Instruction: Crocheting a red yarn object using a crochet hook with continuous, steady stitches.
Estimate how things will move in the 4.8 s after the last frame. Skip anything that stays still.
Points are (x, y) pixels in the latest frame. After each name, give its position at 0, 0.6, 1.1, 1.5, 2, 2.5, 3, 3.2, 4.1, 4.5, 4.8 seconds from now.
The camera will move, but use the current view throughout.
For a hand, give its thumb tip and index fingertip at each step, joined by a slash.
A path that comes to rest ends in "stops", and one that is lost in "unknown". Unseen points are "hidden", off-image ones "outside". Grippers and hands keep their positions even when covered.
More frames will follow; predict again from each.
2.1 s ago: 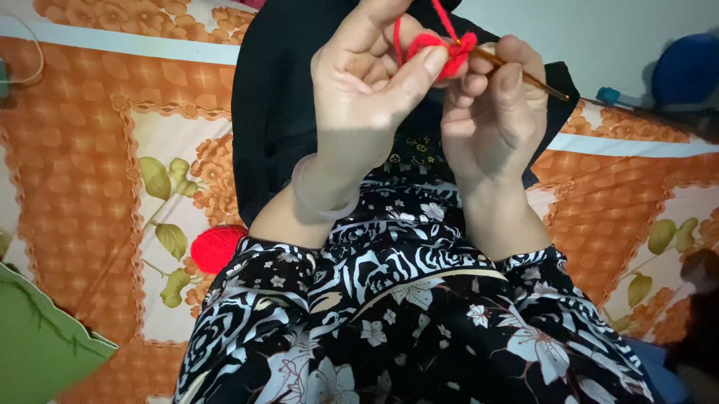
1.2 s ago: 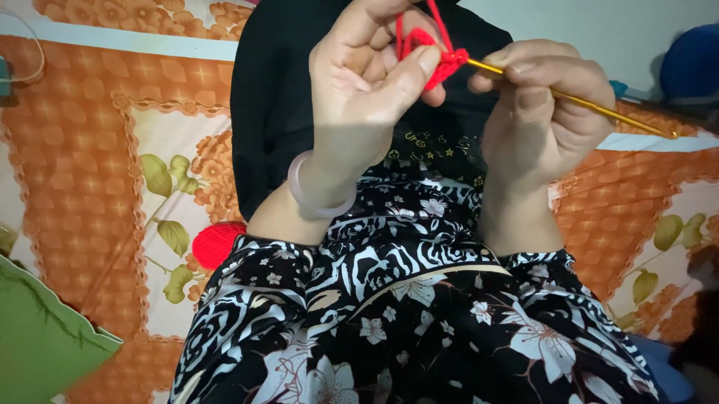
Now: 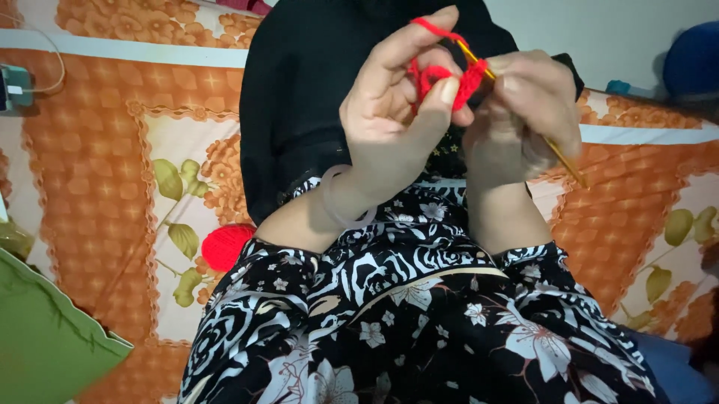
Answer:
gold crochet hook: (525, 114) (532, 95) (542, 94) (527, 122) (541, 75) (550, 77) (572, 122) (565, 128) (535, 126) (539, 99) (547, 69)
red crochet piece: (452, 83) (446, 61) (453, 55) (447, 51) (454, 59) (452, 58) (453, 58) (453, 51) (449, 54) (448, 60) (453, 56)
left hand: (454, 83)/(443, 21) (463, 80)/(444, 7) (473, 77)/(461, 12) (463, 76)/(438, 10) (464, 80)/(450, 12) (460, 82)/(455, 8) (461, 85)/(459, 10) (462, 76)/(459, 7) (464, 75)/(437, 8) stops
right hand: (503, 99)/(504, 87) (511, 89)/(508, 66) (527, 92)/(519, 73) (503, 102)/(511, 97) (533, 69)/(524, 49) (547, 77)/(536, 56) (548, 94)/(558, 86) (537, 104)/(532, 96) (521, 98)/(513, 97) (510, 90)/(514, 75) (516, 68)/(515, 50)

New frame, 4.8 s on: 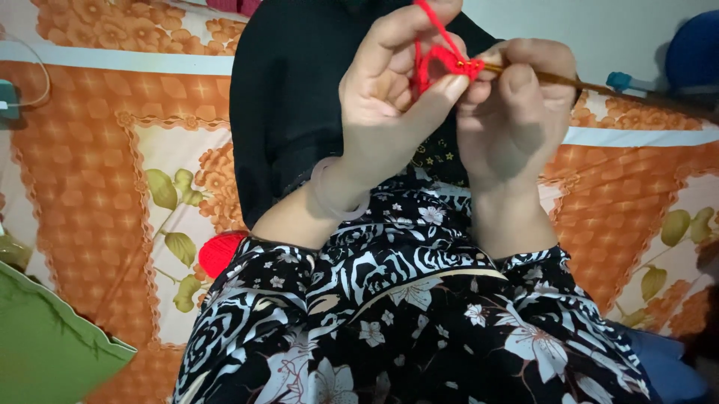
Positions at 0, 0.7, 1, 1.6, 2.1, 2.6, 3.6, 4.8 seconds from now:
gold crochet hook: (544, 76) (582, 102) (596, 118) (585, 70) (589, 97) (586, 88) (590, 99) (587, 72)
red crochet piece: (451, 63) (448, 66) (447, 70) (440, 80) (449, 72) (445, 76) (455, 74) (445, 84)
left hand: (458, 79)/(439, 16) (455, 86)/(446, 14) (459, 84)/(465, 25) (458, 94)/(472, 58) (466, 87)/(467, 28) (460, 91)/(471, 32) (461, 85)/(478, 25) (460, 84)/(471, 61)
right hand: (513, 75)/(512, 57) (538, 100)/(538, 85) (546, 108)/(535, 100) (540, 81)/(522, 65) (541, 86)/(529, 80) (551, 85)/(538, 76) (562, 101)/(562, 82) (565, 69)/(560, 58)

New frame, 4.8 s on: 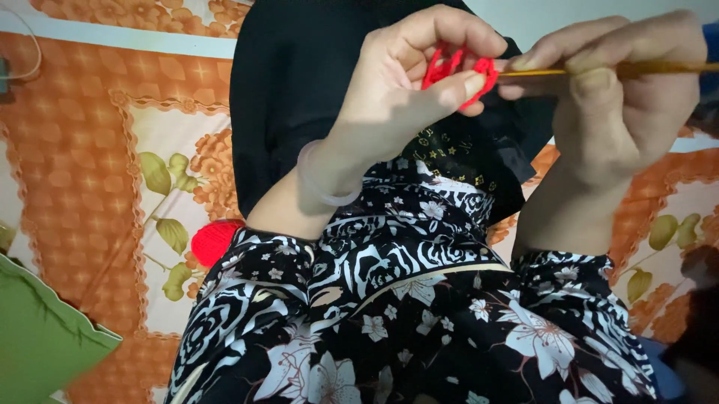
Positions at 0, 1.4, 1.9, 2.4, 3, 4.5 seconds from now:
gold crochet hook: (612, 70) (559, 80) (537, 107) (589, 77) (610, 69) (554, 71)
red crochet piece: (469, 74) (476, 61) (477, 60) (486, 67) (490, 69) (469, 54)
left hand: (485, 76)/(498, 52) (495, 78)/(472, 38) (494, 78)/(466, 51) (468, 74)/(485, 70) (457, 74)/(492, 12) (470, 57)/(461, 1)
right hand: (592, 65)/(585, 55) (533, 84)/(535, 61) (512, 76)/(523, 75) (562, 76)/(561, 53) (569, 68)/(564, 52) (543, 68)/(534, 44)

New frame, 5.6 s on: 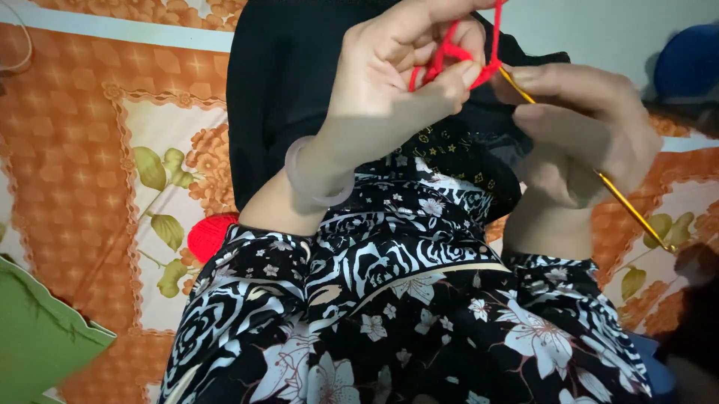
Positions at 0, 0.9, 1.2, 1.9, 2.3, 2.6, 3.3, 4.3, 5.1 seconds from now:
gold crochet hook: (584, 156) (616, 85) (613, 105) (607, 71) (603, 58) (614, 60) (620, 108) (557, 111) (532, 110)
red crochet piece: (466, 64) (477, 72) (471, 64) (472, 71) (474, 76) (480, 67) (483, 60) (473, 44) (482, 53)
left hand: (473, 66)/(487, 10) (488, 87)/(523, 7) (496, 79)/(510, 8) (488, 89)/(522, 20) (484, 90)/(521, 25) (496, 76)/(513, 38) (496, 75)/(508, 38) (486, 51)/(491, 25) (494, 52)/(500, 35)
right hand: (527, 168)/(522, 116) (586, 74)/(567, 77) (567, 92)/(554, 96) (599, 65)/(580, 64) (583, 49)/(565, 63) (604, 46)/(581, 59) (601, 98)/(589, 92) (505, 61)/(537, 40) (513, 50)/(513, 51)

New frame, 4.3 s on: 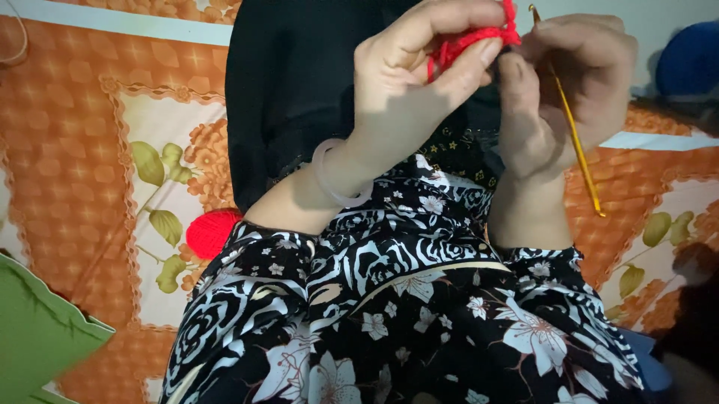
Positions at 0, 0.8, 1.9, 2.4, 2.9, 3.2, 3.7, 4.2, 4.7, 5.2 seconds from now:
gold crochet hook: (566, 110) (541, 108) (637, 84) (595, 97) (565, 110) (536, 116) (536, 119) (543, 117) (544, 121) (547, 123)
red crochet piece: (481, 39) (490, 49) (483, 15) (475, 18) (472, 18) (473, 17) (475, 18) (475, 21) (474, 24) (472, 32)
left hand: (493, 46)/(499, 19) (502, 48)/(509, 31) (476, 27)/(491, 20) (473, 34)/(473, 8) (470, 36)/(473, 7) (471, 36)/(477, 7) (472, 37)/(478, 7) (475, 38)/(477, 5) (483, 40)/(484, 7) (485, 45)/(489, 14)
right hand: (514, 57)/(547, 36) (523, 47)/(522, 47) (712, 102)/(592, 51) (583, 86)/(596, 72) (537, 96)/(560, 88) (521, 96)/(535, 98) (526, 106)/(534, 104) (525, 93)/(542, 97) (532, 102)/(535, 97) (532, 103)/(541, 96)

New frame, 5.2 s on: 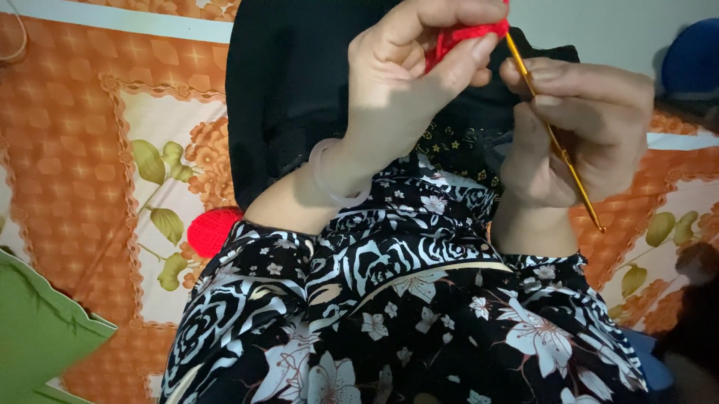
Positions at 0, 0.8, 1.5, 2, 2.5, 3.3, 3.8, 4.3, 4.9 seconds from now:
gold crochet hook: (548, 127) (554, 114) (565, 134) (633, 78) (645, 36) (636, 79) (628, 86) (642, 40) (643, 41)
red crochet piece: (473, 34) (486, 53) (517, 76) outside outside outside outside outside outside
left hand: (486, 46)/(490, 15) (500, 69)/(504, 25) (510, 84)/(513, 9) (540, 11)/outside outside (535, 4)/outside outside (541, 12)/outside outside
right hand: (533, 106)/(542, 99) (546, 110)/(549, 97) (552, 143)/(562, 120) (629, 88)/(622, 52) (656, 48)/(627, 21) (621, 49)/(606, 45) (616, 77)/(593, 51) (637, 52)/(614, 15) (639, 43)/(606, 17)

